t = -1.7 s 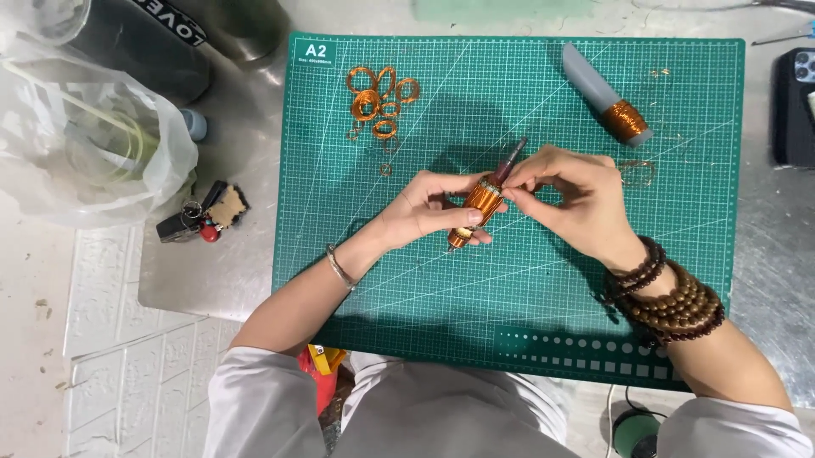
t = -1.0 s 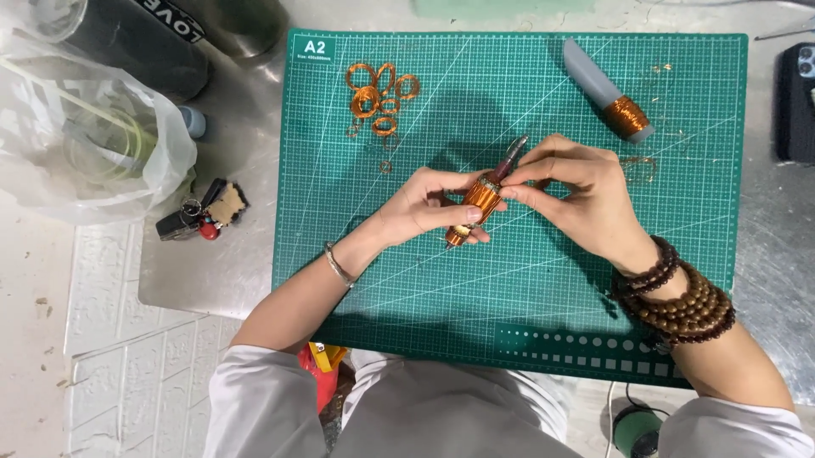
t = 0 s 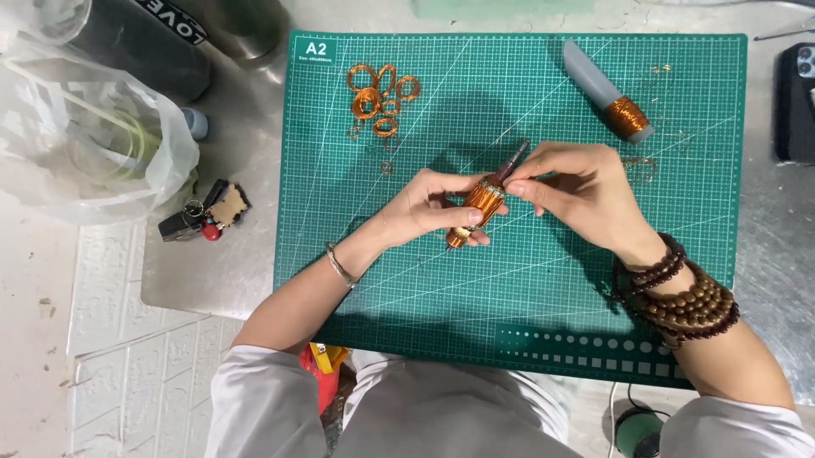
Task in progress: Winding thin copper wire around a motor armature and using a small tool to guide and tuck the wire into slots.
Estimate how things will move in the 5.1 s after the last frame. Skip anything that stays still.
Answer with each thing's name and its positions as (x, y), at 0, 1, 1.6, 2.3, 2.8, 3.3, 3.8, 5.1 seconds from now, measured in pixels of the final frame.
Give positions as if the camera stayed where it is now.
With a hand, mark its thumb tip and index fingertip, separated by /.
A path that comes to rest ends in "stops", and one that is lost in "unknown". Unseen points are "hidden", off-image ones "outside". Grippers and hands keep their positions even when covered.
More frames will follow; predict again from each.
left hand: (480, 219)/(505, 183) (480, 219)/(505, 188) (480, 219)/(504, 185) (479, 219)/(505, 184) (476, 219)/(506, 193) (472, 217)/(503, 194) (474, 217)/(505, 199) (473, 219)/(506, 205)
right hand: (512, 183)/(504, 182) (508, 186)/(500, 183) (510, 185)/(508, 186) (515, 188)/(507, 183) (516, 190)/(509, 186) (515, 191)/(508, 186) (513, 200)/(508, 193) (508, 199)/(504, 197)

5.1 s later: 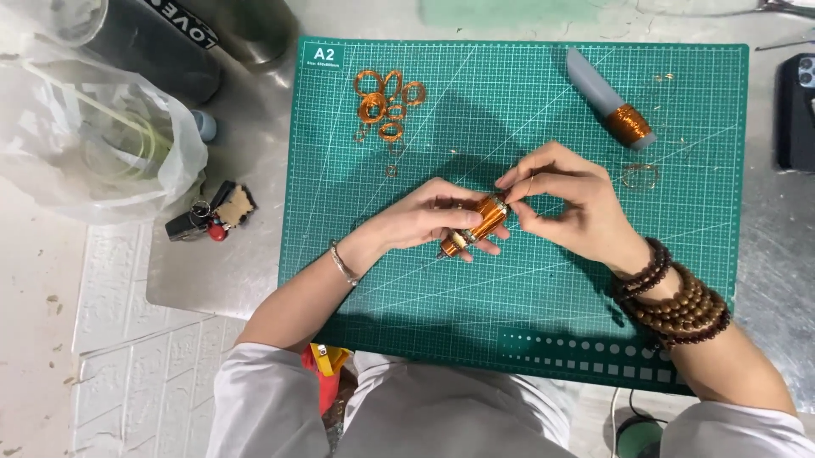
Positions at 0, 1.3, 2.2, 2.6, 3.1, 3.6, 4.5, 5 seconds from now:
copper-wound motor armature: (488, 214) (487, 184) (484, 187) (493, 197) stops
left hand: (478, 223)/(510, 209) (485, 214)/(501, 163) (485, 207)/(499, 170) (489, 216)/(502, 186) (487, 213)/(483, 181) (487, 214)/(485, 188) stops
right hand: (513, 203)/(509, 201) (522, 184)/(523, 177) (527, 207)/(526, 183) (518, 200)/(522, 207) (515, 200)/(521, 206) (517, 198)/(525, 211) (521, 194)/(526, 195) (522, 194)/(523, 194)

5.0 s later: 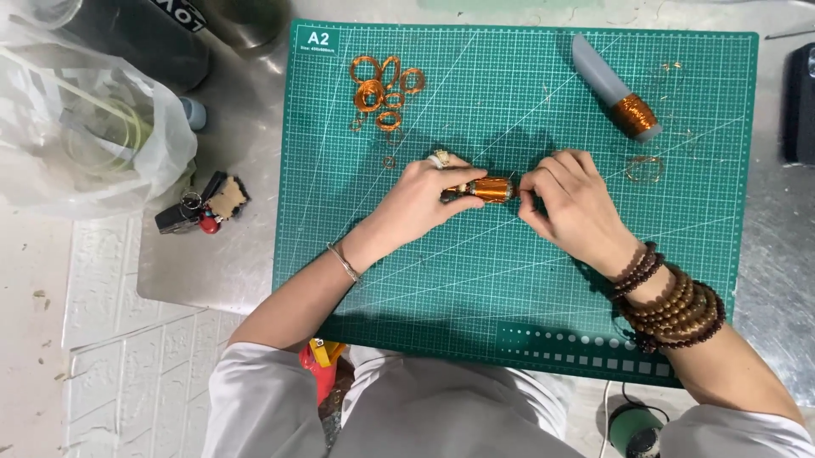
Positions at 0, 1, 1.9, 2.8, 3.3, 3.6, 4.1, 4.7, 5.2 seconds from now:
copper-wound motor armature: (492, 188) (511, 196) (532, 196) (532, 196) (532, 196) (532, 196) (532, 196) (538, 188) (552, 192)
left hand: (481, 205)/(482, 177) (513, 200)/(518, 177) (468, 166)/(470, 167) (519, 186)/(521, 182) (517, 194)/(523, 196) (475, 175)/(485, 176) (512, 177)/(535, 157) (504, 201)/(510, 156) (548, 179)/(536, 178)
right hand: (524, 186)/(525, 186) (563, 174)/(563, 174) (544, 173)/(538, 179) (539, 190)/(537, 190) (544, 189)/(529, 192) (546, 185)/(533, 190) (569, 170)/(562, 169) (556, 174)/(554, 174) (555, 173)/(555, 175)

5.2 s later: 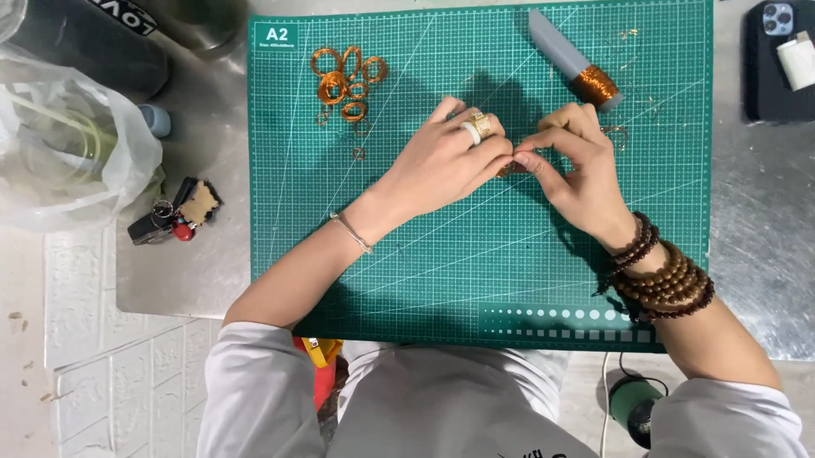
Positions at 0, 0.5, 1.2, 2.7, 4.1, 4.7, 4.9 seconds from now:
copper-wound motor armature: (507, 167) (495, 161) (495, 161) (495, 161) (514, 183) (509, 177) (503, 173)
left hand: (512, 157)/(500, 157) (464, 154)/(461, 158) (444, 157)/(442, 159) (341, 90)/(349, 92) (520, 206)/(537, 169) (478, 203)/(479, 199) (459, 192)/(456, 191)
right hand: (518, 150)/(519, 152) (522, 158)/(518, 159) (510, 166)/(497, 164) (521, 144)/(505, 151) (605, 102)/(589, 121) (637, 83)/(623, 92) (635, 84)/(622, 95)

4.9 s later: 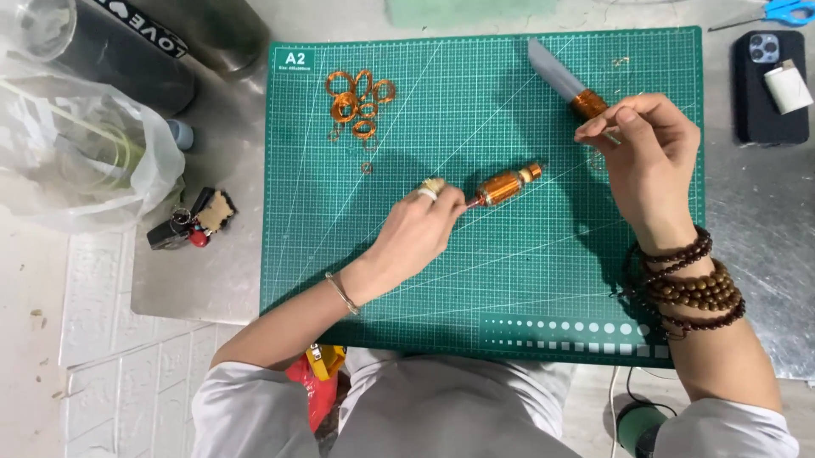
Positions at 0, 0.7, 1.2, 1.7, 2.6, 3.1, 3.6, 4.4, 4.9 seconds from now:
copper-wound motor armature: (500, 188) (485, 183) (485, 183) (485, 183) (485, 183) (489, 180) (486, 180) (490, 183) (489, 168)
left hand: (460, 206)/(457, 206) (410, 192)/(407, 193) (374, 199)/(367, 199) (322, 204)/(318, 205) (399, 188)/(399, 165) (481, 194)/(474, 161) (460, 189)/(459, 181) (477, 202)/(478, 168) (496, 182)/(489, 164)
right hand: (620, 108)/(609, 117) (605, 117)/(591, 127) (619, 113)/(624, 135) (614, 116)/(613, 136) (606, 121)/(588, 131) (604, 124)/(582, 136) (623, 123)/(601, 133) (616, 149)/(591, 153) (593, 154)/(576, 167)

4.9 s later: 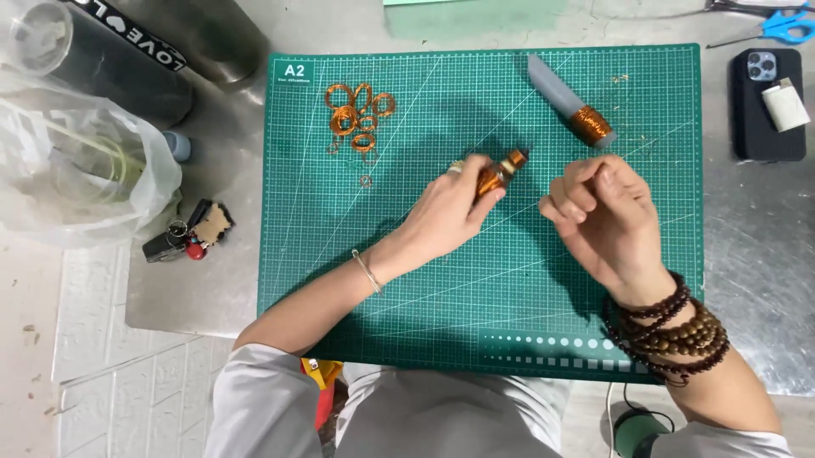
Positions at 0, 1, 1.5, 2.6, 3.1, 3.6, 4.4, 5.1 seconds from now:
copper-wound motor armature: (492, 181) (474, 157) (475, 154) (476, 156) (476, 157) (476, 157) (467, 152) (468, 154)
left hand: (498, 194)/(491, 175) (456, 155)/(472, 126) (463, 158)/(465, 124) (468, 159)/(470, 129) (467, 159)/(469, 128) (485, 177)/(472, 130) (481, 175)/(464, 127) (479, 174)/(463, 129)
right hand: (599, 173)/(582, 187) (555, 166)/(537, 172) (544, 170)/(530, 185) (535, 175)/(523, 187) (542, 174)/(528, 186) (542, 174)/(530, 186) (543, 175)/(525, 187) (525, 181)/(506, 189)

